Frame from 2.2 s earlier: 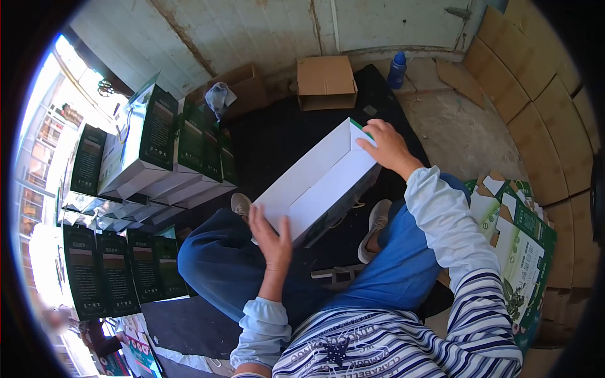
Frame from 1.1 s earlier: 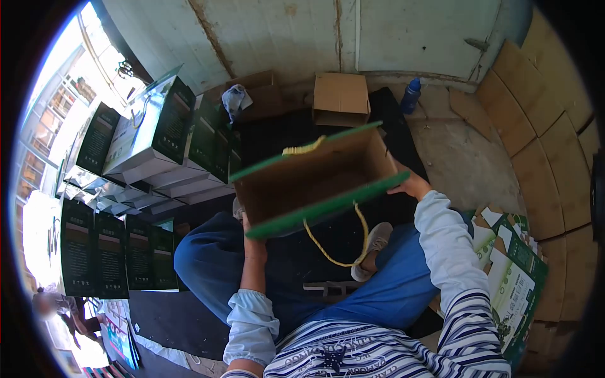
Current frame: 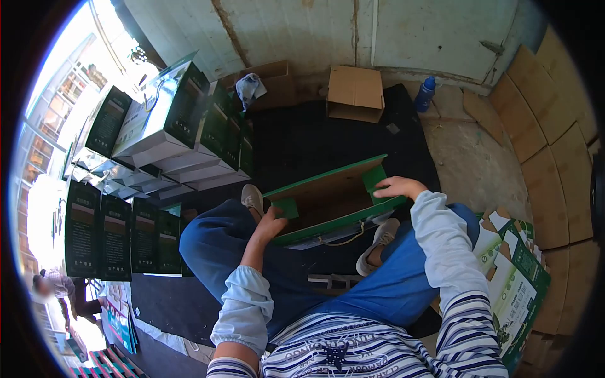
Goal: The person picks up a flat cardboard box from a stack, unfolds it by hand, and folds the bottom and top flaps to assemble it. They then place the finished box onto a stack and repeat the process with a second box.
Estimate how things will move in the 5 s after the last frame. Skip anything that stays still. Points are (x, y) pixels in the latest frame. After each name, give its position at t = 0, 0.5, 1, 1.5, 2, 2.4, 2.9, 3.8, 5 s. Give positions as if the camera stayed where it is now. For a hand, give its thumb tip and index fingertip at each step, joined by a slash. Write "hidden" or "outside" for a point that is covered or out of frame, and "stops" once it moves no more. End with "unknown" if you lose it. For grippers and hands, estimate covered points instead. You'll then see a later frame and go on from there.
green and white radish gift box with rope handles: (329, 202) (321, 191) (325, 193) (325, 194) (323, 195) (327, 195) (326, 194) (324, 197) (321, 198)
left hand: (284, 220)/(280, 211) (270, 209)/(269, 199) (271, 208)/(274, 199) (269, 205)/(269, 202) (272, 210)/(271, 207) (275, 201)/(272, 203) (265, 203)/(269, 197) (272, 205)/(264, 200) (286, 215)/(264, 193)
right hand: (373, 195)/(376, 187) (370, 180)/(376, 177) (379, 179)/(381, 179) (377, 173)/(379, 169) (378, 177)/(378, 178) (380, 167)/(377, 166) (375, 164)/(379, 148) (371, 185)/(371, 161) (370, 186)/(361, 163)

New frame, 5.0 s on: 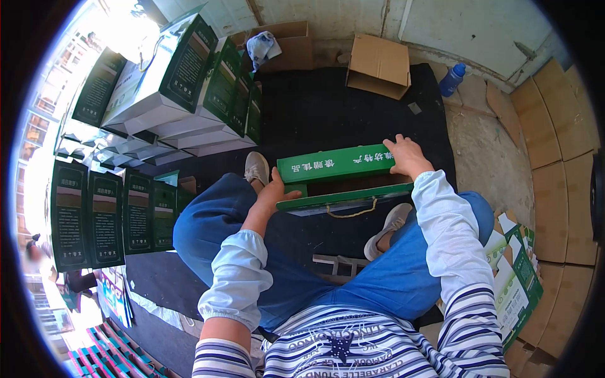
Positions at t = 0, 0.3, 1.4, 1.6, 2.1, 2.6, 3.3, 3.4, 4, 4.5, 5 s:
green and white radish gift box with rope handles: (340, 178) (344, 177) (344, 176) (346, 175) (343, 177) (347, 163) (197, 32) (190, 42) (155, 57) (141, 55) (130, 63)
left hand: (299, 193)/(274, 166) (294, 185)/(275, 169) (294, 186)/(278, 171) (291, 185)/(279, 181) (282, 212)/(282, 204) (290, 178)/(284, 166) (92, 25)/(89, 19) (108, 42)/(96, 41) (109, 71)/(100, 71) (128, 54)/(108, 56) (121, 60)/(98, 60)
right hand: (394, 171)/(388, 144) (400, 165)/(408, 146) (397, 173)/(405, 169) (405, 165)/(409, 177) (416, 198)/(417, 188) (399, 173)/(401, 161) (249, 6)/(260, 18) (224, 5)/(242, 7) (178, 6)/(194, 8) (236, 86)/(240, 72) (469, 184)/(474, 167)

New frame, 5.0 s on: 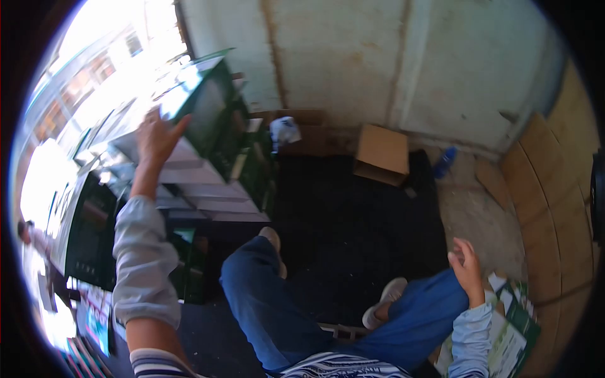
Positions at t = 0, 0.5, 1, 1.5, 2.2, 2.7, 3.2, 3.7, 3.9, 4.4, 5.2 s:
green and white radish gift box with rope handles: (509, 342) (509, 342) (493, 354) (502, 355) (541, 274) (393, 228) (346, 256) (343, 245) (349, 241) (362, 263) (379, 221)
left hand: (182, 117)/(159, 105) (297, 265)/(286, 248) (294, 264)/(281, 252) (288, 263)/(275, 254) (320, 264)/(311, 248) (333, 189)/(339, 201) (323, 215)/(327, 215) (329, 220)/(334, 216) (324, 218)/(330, 211) (348, 238)/(353, 228) (297, 191)/(283, 186)
right hand: (451, 254)/(455, 240) (484, 299)/(485, 289) (451, 376)/(450, 377) (479, 371)/(473, 368) (545, 294)/(543, 290) (421, 273)/(413, 263) (385, 334)/(372, 344) (362, 257)/(368, 249) (379, 246)/(380, 247) (367, 235)/(362, 215) (409, 224)/(422, 224)

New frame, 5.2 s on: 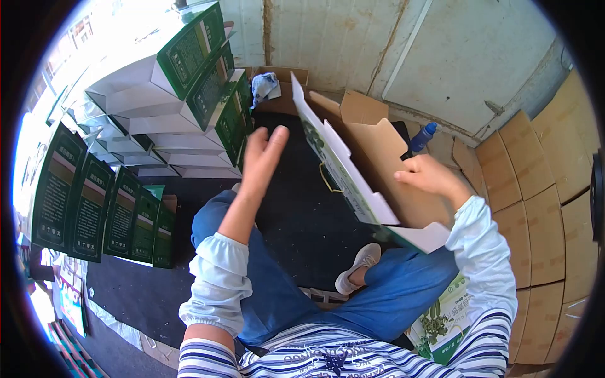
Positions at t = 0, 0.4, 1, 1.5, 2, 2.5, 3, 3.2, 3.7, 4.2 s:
green and white radish gift box with rope handles: (369, 170) (341, 203) (345, 200) (344, 191) (344, 190) (345, 194) (346, 194) (347, 196) (352, 198) (340, 196)
left hand: (285, 131)/(267, 129) (330, 180)/(319, 164) (314, 202)/(309, 166) (323, 205)/(321, 170) (325, 203)/(322, 170) (326, 204)/(323, 171) (329, 206)/(323, 175) (329, 210)/(325, 180) (342, 218)/(330, 190) (339, 225)/(329, 195)
right hand: (397, 177)/(409, 180) (355, 204)/(367, 212) (368, 189)/(378, 195) (366, 169)/(374, 173) (364, 169)/(372, 173) (351, 256)/(356, 247) (352, 259)/(353, 254) (348, 250)/(353, 241) (349, 235)/(352, 218) (352, 141)/(354, 141)

